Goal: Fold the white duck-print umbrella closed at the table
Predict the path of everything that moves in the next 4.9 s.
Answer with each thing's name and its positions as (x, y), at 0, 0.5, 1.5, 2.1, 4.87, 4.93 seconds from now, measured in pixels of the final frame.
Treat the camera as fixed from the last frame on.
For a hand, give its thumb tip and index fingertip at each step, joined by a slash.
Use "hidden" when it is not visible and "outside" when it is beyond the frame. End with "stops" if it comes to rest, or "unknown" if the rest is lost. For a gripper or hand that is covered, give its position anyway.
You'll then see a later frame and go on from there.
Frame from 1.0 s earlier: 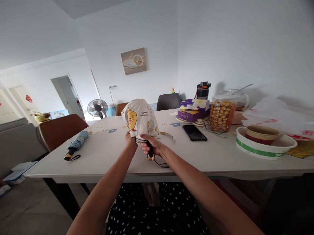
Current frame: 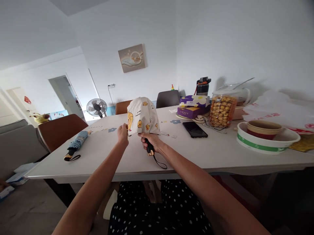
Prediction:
white duck-print umbrella: (143, 120) (141, 122) (142, 123) (140, 124) (135, 126) (137, 124)
left hand: (125, 122)/(130, 124) (128, 122)/(125, 127) (139, 137)/(139, 132) (133, 136)/(133, 131) unknown
right hand: (138, 135)/(142, 137) (140, 131)/(144, 136) (146, 124)/(144, 137) (143, 127)/(143, 137) (135, 143)/(136, 144) (135, 140)/(137, 142)

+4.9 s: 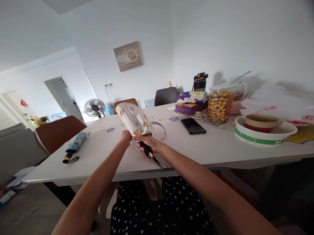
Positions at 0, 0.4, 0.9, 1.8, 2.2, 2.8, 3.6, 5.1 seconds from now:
white duck-print umbrella: (134, 123) (142, 122) (145, 126) (147, 128) (143, 128) (145, 125) (148, 122) (142, 122)
right hand: (132, 139)/(135, 140) (135, 135)/(138, 137) (137, 137)/(140, 138) (140, 139)/(141, 138) unknown

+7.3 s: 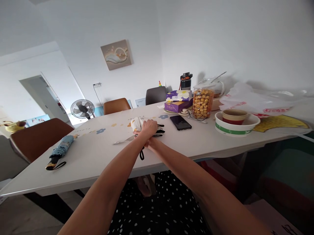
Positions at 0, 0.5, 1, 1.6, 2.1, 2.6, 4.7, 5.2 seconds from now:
white duck-print umbrella: (141, 128) (141, 128) (138, 126) (134, 126) (135, 127) (133, 123) (139, 129) (139, 128)
left hand: (155, 126)/(156, 129) (155, 124)/(155, 125) (125, 129)/(125, 127) (113, 122)/(112, 123) (114, 125)/(112, 124) (125, 109)/(119, 105) (154, 134)/(154, 131) (150, 126)/(150, 124)

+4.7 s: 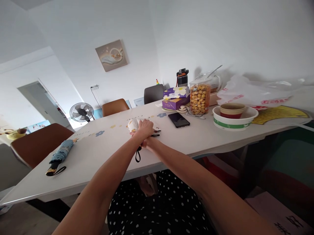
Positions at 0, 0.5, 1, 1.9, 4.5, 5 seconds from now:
left hand: (153, 133)/(152, 130) (148, 126)/(148, 123) (123, 119)/(123, 119) (110, 134)/(107, 130) (149, 128)/(148, 129) (143, 129)/(147, 127)

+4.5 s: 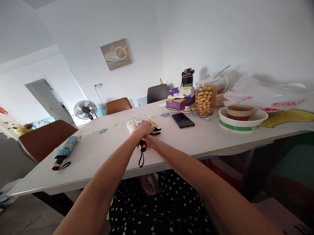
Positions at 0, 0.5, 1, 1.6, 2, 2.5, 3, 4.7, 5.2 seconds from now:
white duck-print umbrella: (138, 129) (139, 128) (140, 127) (139, 128) (138, 127) (141, 123) (134, 124) (138, 129) (137, 129)
left hand: (152, 127)/(151, 128) (147, 129)/(150, 127) (134, 122)/(134, 118) (117, 135)/(117, 127) (118, 136)/(120, 129) (123, 133)/(124, 127) (131, 118)/(128, 119) (155, 132)/(153, 130) (153, 128)/(152, 132)

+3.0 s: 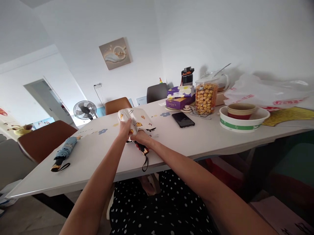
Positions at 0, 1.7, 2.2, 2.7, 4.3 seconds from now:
white duck-print umbrella: (133, 124) (138, 129) (137, 129) (137, 129) (140, 127)
left hand: (131, 119)/(127, 119) (154, 132)/(153, 130) (153, 128)/(151, 132) (150, 133)/(152, 126) (135, 119)/(137, 116)

